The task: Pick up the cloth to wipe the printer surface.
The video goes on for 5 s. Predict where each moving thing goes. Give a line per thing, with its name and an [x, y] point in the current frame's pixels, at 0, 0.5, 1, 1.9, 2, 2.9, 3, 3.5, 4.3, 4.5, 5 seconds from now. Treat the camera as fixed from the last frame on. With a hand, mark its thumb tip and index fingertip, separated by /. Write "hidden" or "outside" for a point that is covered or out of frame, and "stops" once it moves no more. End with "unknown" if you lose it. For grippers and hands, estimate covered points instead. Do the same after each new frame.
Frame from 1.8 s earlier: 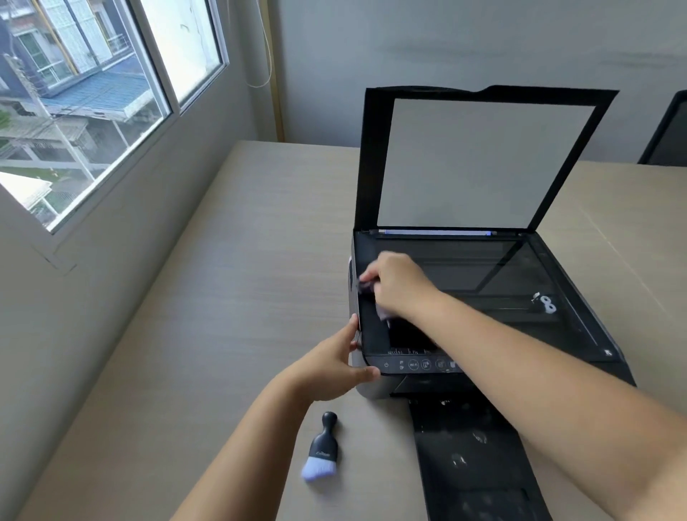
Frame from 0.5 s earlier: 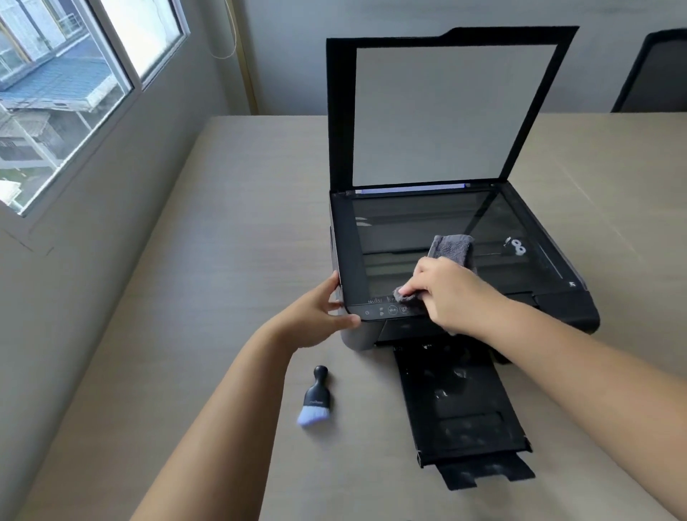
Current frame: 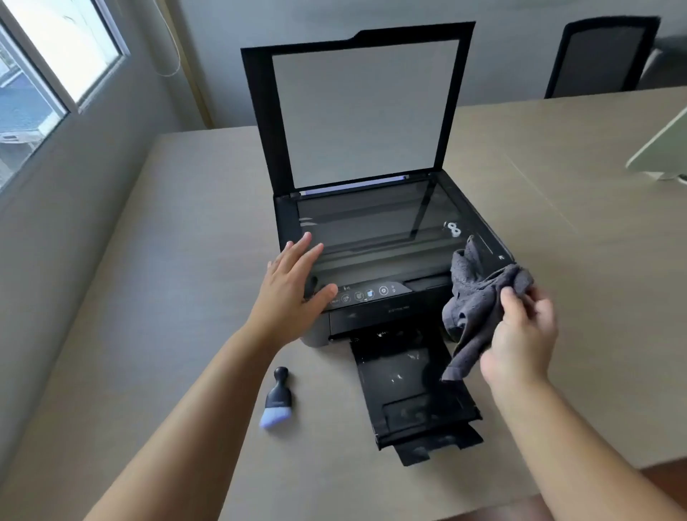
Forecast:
dark gray cloth: [480, 302] [361, 330] [413, 308] [410, 324] [409, 327] [391, 311] [358, 321] [328, 345] [323, 355] [355, 339] [384, 326]
left hand: [332, 284]/[320, 242] [358, 278]/[365, 267] [356, 279]/[363, 270] [362, 286]/[366, 273] [361, 288]/[365, 275] [341, 285]/[364, 276] [338, 285]/[365, 275] [338, 283]/[366, 274] [328, 274]/[355, 267] [333, 273]/[354, 267] [357, 276]/[369, 253]
right hand: [505, 291]/[515, 282] [348, 327]/[358, 328] [412, 307]/[414, 302] [432, 312]/[440, 304] [434, 314]/[439, 315] [372, 314]/[388, 299] [343, 322]/[350, 309] [347, 337]/[346, 336] [343, 330]/[344, 342] [381, 319]/[374, 326] [403, 321]/[404, 318]

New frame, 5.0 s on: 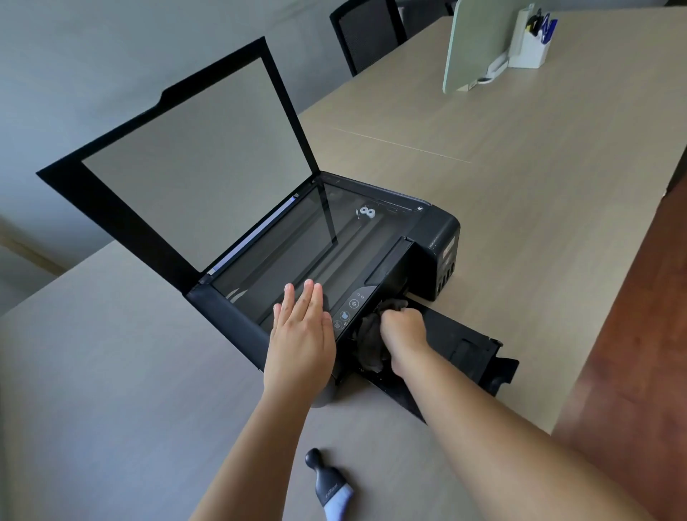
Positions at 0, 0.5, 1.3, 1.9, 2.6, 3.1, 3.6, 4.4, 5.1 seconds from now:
dark gray cloth: [371, 336] [376, 330] [387, 318] [390, 301] [334, 407] [383, 296] [404, 303] [404, 240] [383, 265]
black printer front cover: [379, 298] [379, 298] [379, 298] [379, 298] [379, 298] [379, 298] [379, 298] [379, 298] [384, 331]
left hand: [319, 312]/[315, 283] [320, 309]/[315, 285] [323, 312]/[316, 286] [320, 311]/[316, 284] [298, 318]/[314, 279] [299, 317]/[316, 282] [304, 317]/[317, 286] [311, 312]/[314, 291] [353, 317]/[331, 289]
right hand: [385, 320]/[382, 316] [387, 309]/[388, 306] [406, 292]/[407, 276] [400, 279]/[395, 266] [339, 375]/[336, 369] [396, 269]/[390, 250] [410, 256]/[403, 240] [424, 248]/[404, 240] [415, 280]/[378, 265]

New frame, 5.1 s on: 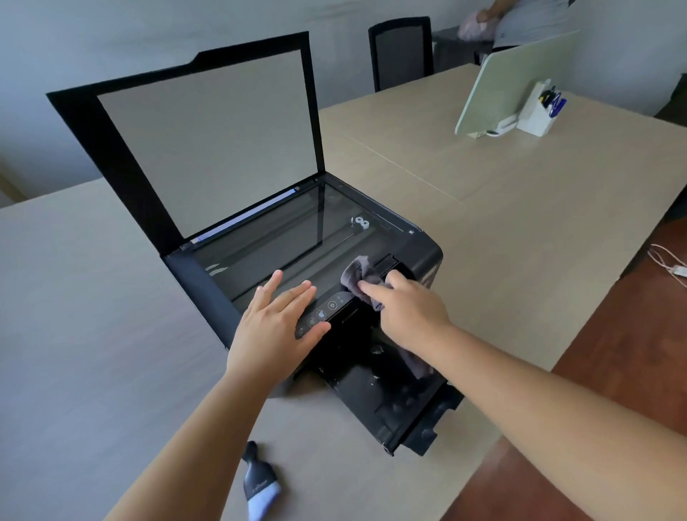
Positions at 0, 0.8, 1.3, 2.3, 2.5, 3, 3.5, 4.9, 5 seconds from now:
dark gray cloth: [365, 279] [397, 296] [396, 271] [455, 219] [400, 278] [404, 288] [347, 346] [342, 321] [373, 301]
black printer front cover: [354, 342] [364, 348] [372, 342] [420, 322] stops
left hand: [326, 321]/[310, 289] [329, 335]/[300, 280] [339, 433]/[317, 338] [320, 333]/[231, 308] [319, 334]/[230, 310] [319, 335]/[226, 306] [313, 341]/[220, 309] [268, 379]/[189, 323] [267, 378]/[187, 323]
right hand: [391, 301]/[360, 278] [409, 263]/[385, 244] [398, 242]/[384, 228] [427, 173]/[430, 182] [379, 246]/[375, 233] [353, 308]/[350, 297] [340, 303]/[330, 297] [349, 296]/[325, 300] [301, 329]/[281, 331]

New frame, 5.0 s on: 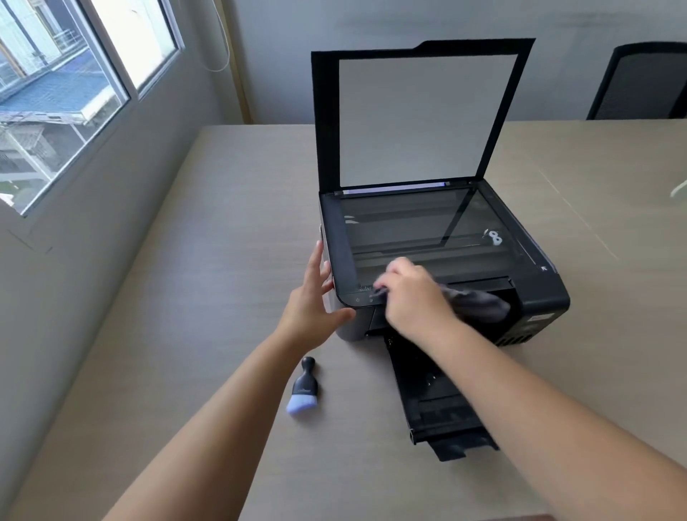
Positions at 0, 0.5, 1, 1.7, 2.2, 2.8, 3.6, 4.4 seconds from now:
dark gray cloth: [468, 304] [362, 339] [370, 311] [368, 274] [355, 243] [357, 244] [414, 259] [504, 256]
left hand: [350, 314]/[319, 243] [345, 309]/[317, 237] [344, 303]/[309, 234] [335, 289]/[310, 252] [336, 289]/[311, 249] [337, 288]/[315, 256] [334, 292]/[313, 254] [376, 256]/[371, 223]
right hand: [394, 292]/[378, 287] [347, 290]/[332, 291] [350, 256]/[328, 259] [338, 233]/[326, 234] [333, 204]/[320, 203] [329, 204]/[320, 204] [355, 284]/[333, 283] [526, 207]/[522, 194]

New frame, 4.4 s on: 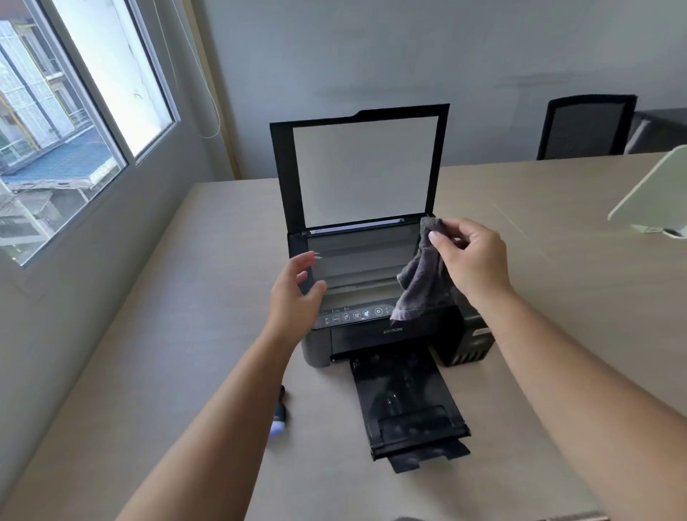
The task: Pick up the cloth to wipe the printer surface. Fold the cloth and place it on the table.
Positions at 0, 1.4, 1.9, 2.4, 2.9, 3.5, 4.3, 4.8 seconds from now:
dark gray cloth: [424, 274] [300, 301] [203, 333] [157, 341] [167, 381] [190, 409] [212, 406] [190, 407]
left hand: [322, 281]/[317, 255] [269, 245]/[262, 250] [76, 252]/[74, 260] [21, 320]/[29, 316] [41, 440]/[52, 430] [99, 420]/[100, 417] [187, 390]/[187, 376] [167, 365]/[159, 362]
right hand: [434, 233]/[431, 223] [312, 234]/[313, 247] [276, 297]/[275, 291] [205, 267]/[208, 262] [247, 364]/[238, 363] [243, 353]/[243, 352] [176, 445]/[182, 457] [214, 400]/[217, 406]

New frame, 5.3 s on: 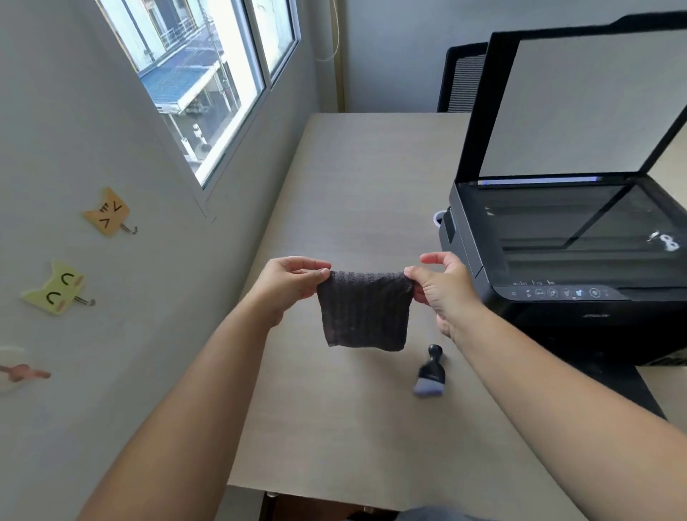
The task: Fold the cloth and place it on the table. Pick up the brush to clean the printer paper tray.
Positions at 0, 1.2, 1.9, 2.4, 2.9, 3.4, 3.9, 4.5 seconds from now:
dark gray cloth: [365, 309] [348, 331] stops
black brush with lavender bristles: [432, 373] [432, 373] [431, 373] [506, 374] [560, 344] [661, 358] [540, 361] [565, 385]
left hand: [329, 274]/[330, 270] [323, 361]/[325, 346] [412, 372]/[400, 336] [446, 357]/[437, 340] [484, 350]/[493, 343] [518, 362]/[525, 356] [506, 378]/[507, 367] [526, 384]/[537, 378]
right hand: [406, 269]/[416, 261] [395, 361]/[383, 350] [428, 370]/[450, 350] [498, 361]/[503, 365] [556, 340]/[554, 331] [650, 360]/[649, 352] [541, 357]/[533, 345] [563, 384]/[554, 377]

